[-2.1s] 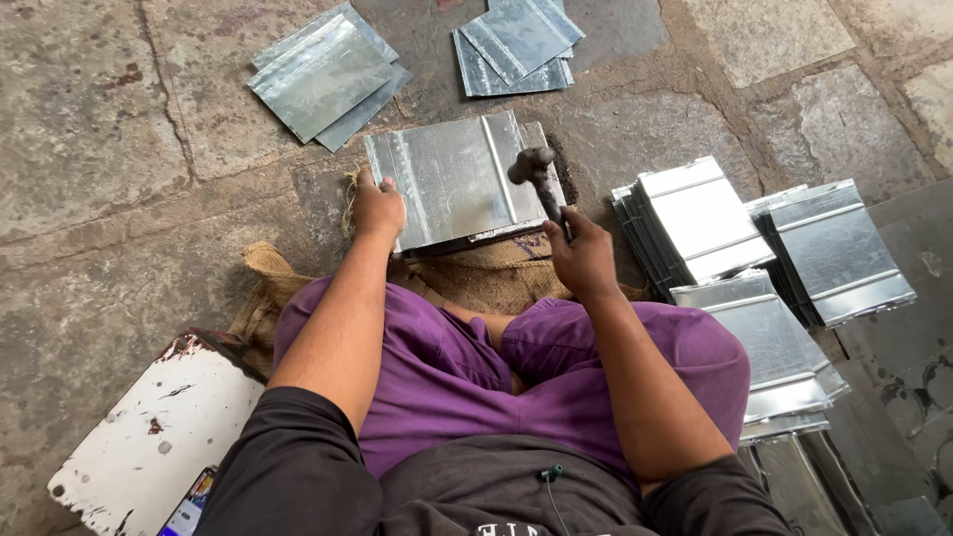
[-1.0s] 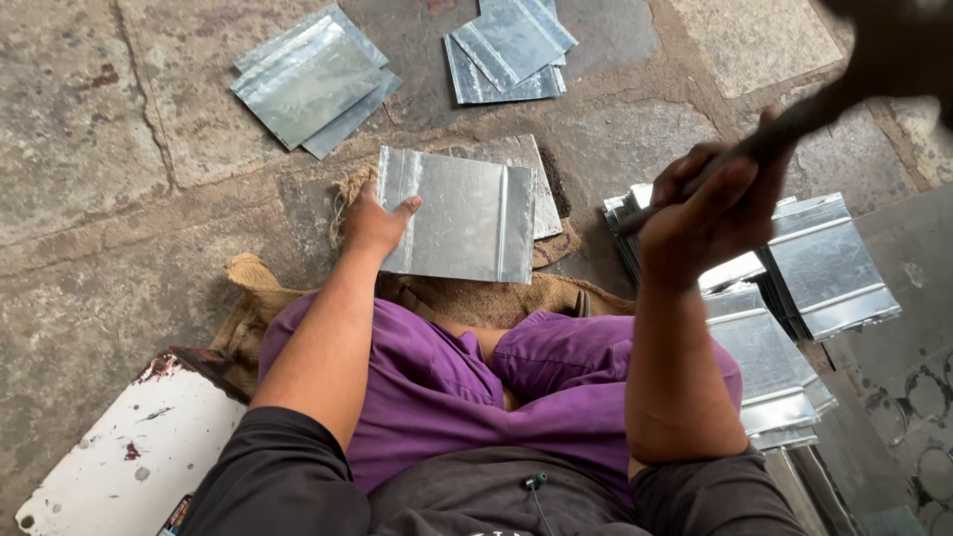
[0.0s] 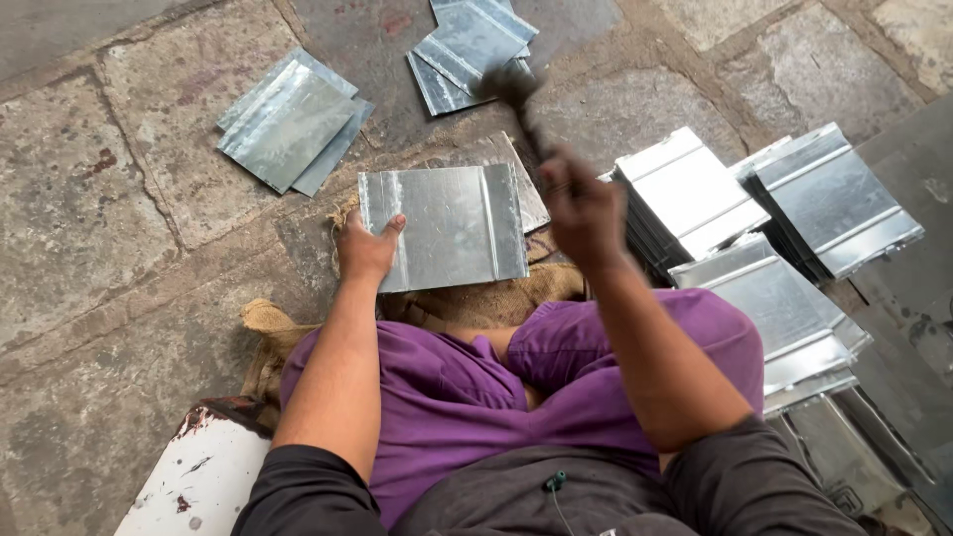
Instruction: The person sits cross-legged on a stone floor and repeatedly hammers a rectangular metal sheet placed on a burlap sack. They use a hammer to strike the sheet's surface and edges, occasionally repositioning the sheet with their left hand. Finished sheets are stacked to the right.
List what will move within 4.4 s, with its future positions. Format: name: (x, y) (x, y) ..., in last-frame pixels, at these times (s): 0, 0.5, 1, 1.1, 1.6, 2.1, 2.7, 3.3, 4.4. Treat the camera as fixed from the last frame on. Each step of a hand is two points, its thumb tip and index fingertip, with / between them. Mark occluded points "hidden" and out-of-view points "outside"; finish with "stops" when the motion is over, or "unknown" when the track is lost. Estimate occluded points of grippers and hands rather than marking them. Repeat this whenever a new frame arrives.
claw hammer: (530, 127) (525, 178) (549, 177) (525, 184) (554, 179) (719, 166) (741, 176) (714, 182) (848, 104)
left hand: (404, 215)/(355, 207) (408, 220)/(376, 212) (407, 217)/(360, 211) stops
right hand: (553, 169)/(547, 160) (533, 201)/(537, 195) (555, 213)/(545, 214) (530, 216)/(537, 209) (537, 226)/(543, 210) (581, 209)/(581, 200) (609, 193)/(604, 179) (581, 220)/(587, 189) (717, 169)/(743, 124)

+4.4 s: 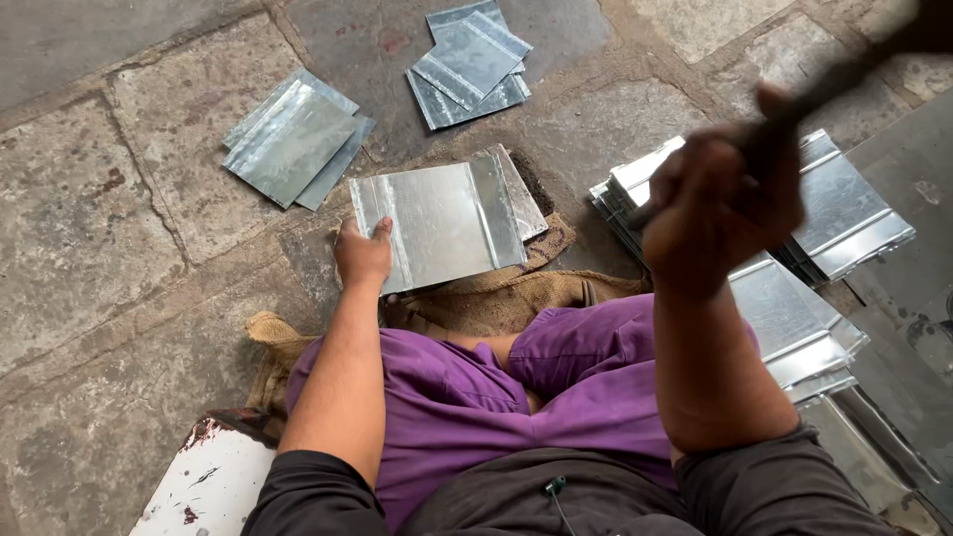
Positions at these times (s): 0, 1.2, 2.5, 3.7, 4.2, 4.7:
claw hammer: (816, 97) (690, 45) (811, 118) (799, 137) (718, 51) (541, 142)
rectangular metal sheet: (436, 226) (434, 218) (435, 214) (427, 210) stops
left hand: (389, 217)/(351, 219) (383, 217)/(365, 222) (382, 215)/(353, 220) (369, 212)/(349, 218) stops
right hand: (694, 164)/(717, 120) (654, 178)/(649, 174) (678, 186)/(680, 155) (649, 203)/(638, 197) (652, 173)/(656, 144) (564, 219)/(569, 224)

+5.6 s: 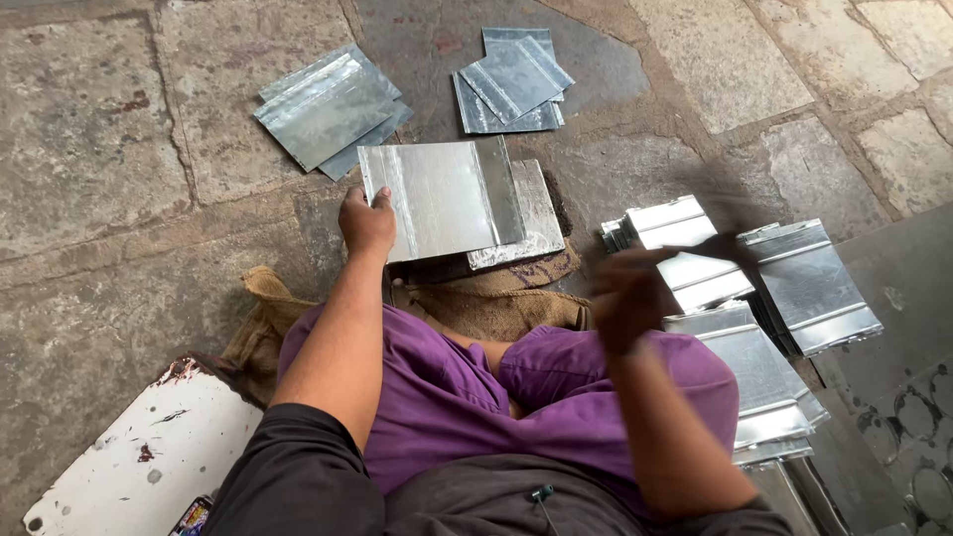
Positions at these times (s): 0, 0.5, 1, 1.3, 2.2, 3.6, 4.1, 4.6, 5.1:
claw hammer: (697, 249) (825, 236) (723, 159) (523, 258) (626, 225) (551, 210) (527, 241) (575, 255) (569, 241)
rectangular metal sheet: (441, 198) (440, 196) (432, 189) (433, 189) (430, 189) (437, 191) (433, 192) (465, 152) (452, 216)
left hand: (384, 189)/(372, 196) (381, 186)/(373, 195) (374, 180)/(364, 186) (379, 184)/(362, 180) (372, 183)/(362, 183) (378, 181)/(372, 184) (378, 185)/(373, 189) (399, 190)/(399, 173) (401, 218)/(367, 219)
right hand: (624, 267)/(611, 262) (693, 267)/(680, 243) (675, 252)/(659, 242) (547, 291)/(547, 285) (606, 280)/(602, 266) (549, 261)/(553, 253) (539, 272)/(542, 269) (564, 267)/(559, 274) (558, 264)/(555, 266)

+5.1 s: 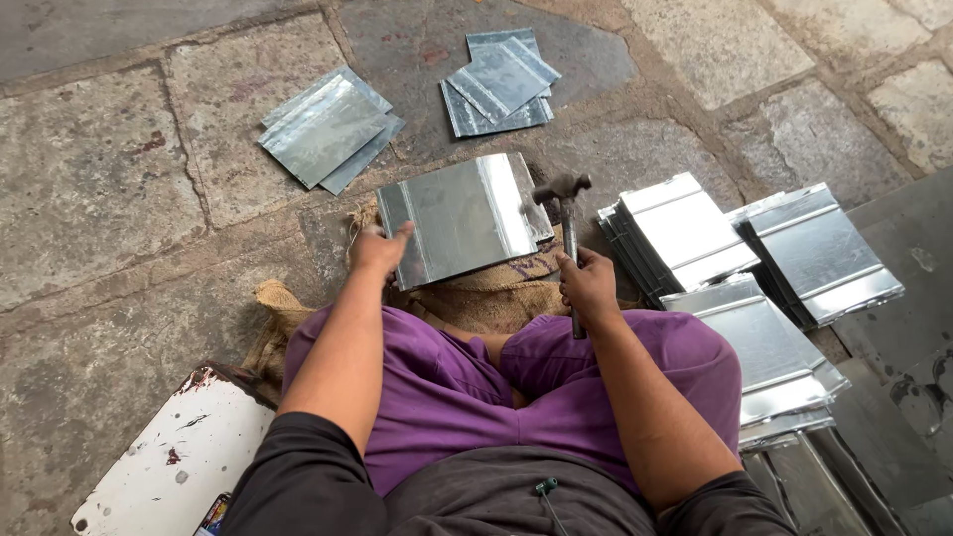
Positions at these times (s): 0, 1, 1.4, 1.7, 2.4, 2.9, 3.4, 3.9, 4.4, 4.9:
claw hammer: (567, 231) (579, 169) (560, 220) (628, 142) (727, 185) (656, 147) (569, 161) (545, 203) (517, 238) (572, 207)
rectangular metal sheet: (456, 219) (435, 198) (437, 198) (437, 196) (439, 201) (444, 203) (445, 210) stops
left hand: (406, 225)/(375, 229) (404, 200)/(358, 214) (405, 199)/(362, 211) (405, 198)/(360, 208) (407, 201)/(363, 210) (411, 202)/(368, 213) stops
right hand: (558, 253)/(557, 256) (575, 236)/(570, 217) (547, 259)/(547, 243) (612, 216)/(623, 184) (632, 228)/(626, 205) (621, 220)/(625, 194) (567, 226)/(577, 229) (554, 248)/(556, 237) (533, 262)/(538, 246) (567, 245)/(560, 230)

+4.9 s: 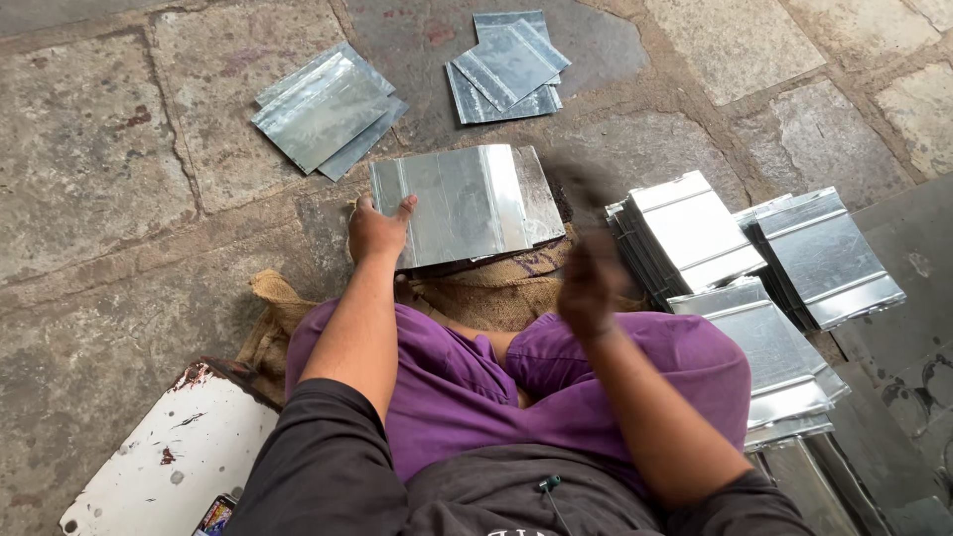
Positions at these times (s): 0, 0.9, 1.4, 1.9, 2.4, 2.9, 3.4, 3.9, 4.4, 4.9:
claw hammer: (585, 208) (685, 135) (583, 165) (544, 198) (527, 220) (756, 188) (742, 127) (633, 129) (562, 181) (524, 213)
rectangular metal sheet: (448, 205) (454, 210) (449, 211) (448, 210) (448, 214) (448, 215) (448, 218) (448, 222) (445, 229) (447, 231)
right hand: (579, 247)/(571, 232) (641, 214)/(658, 187) (582, 226)/(587, 221) (553, 238)/(552, 231) (550, 248)/(555, 232) (678, 216)/(691, 183) (676, 182)/(676, 153) (611, 190)/(613, 169) (561, 217)/(561, 213) (530, 233)/(533, 221)

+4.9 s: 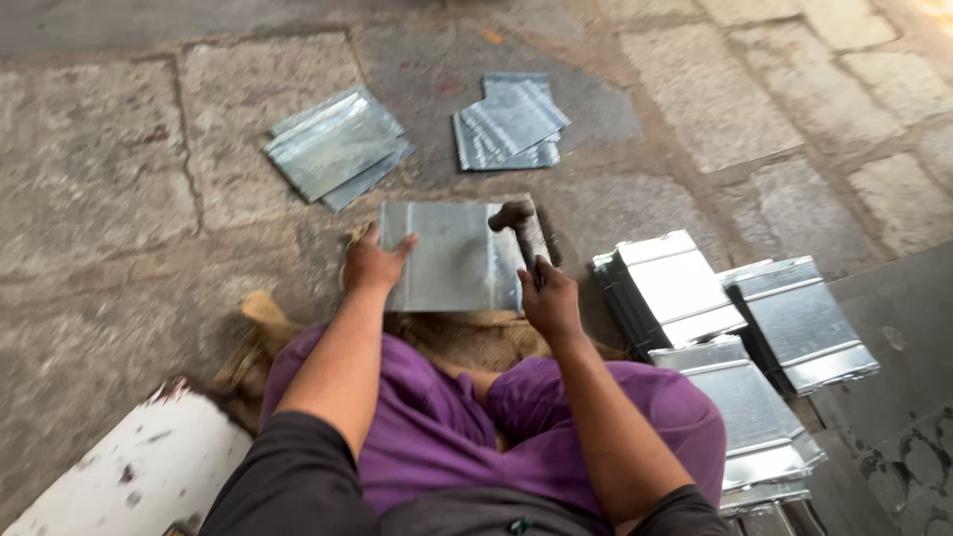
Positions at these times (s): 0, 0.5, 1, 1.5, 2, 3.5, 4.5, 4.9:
claw hammer: (526, 244) (533, 230) (579, 219) (588, 221) (582, 205) (538, 259) (523, 252) (523, 252)
rectangular metal sheet: (450, 258) (447, 258) (444, 257) (445, 262) (444, 262) (424, 229) (535, 124) (535, 124)
left hand: (417, 239)/(373, 221) (414, 240)/(366, 221) (412, 239)/(365, 224) (412, 245)/(363, 228) (410, 243)/(360, 228) (339, 209)/(347, 214) (371, 224)/(369, 229) (379, 216)/(377, 218)
right hand: (530, 264)/(534, 252) (537, 254)/(541, 241) (549, 249)/(552, 232) (555, 245)/(559, 229) (549, 235)/(549, 222) (518, 274)/(533, 260) (560, 250)/(581, 236) (678, 295)/(702, 296)

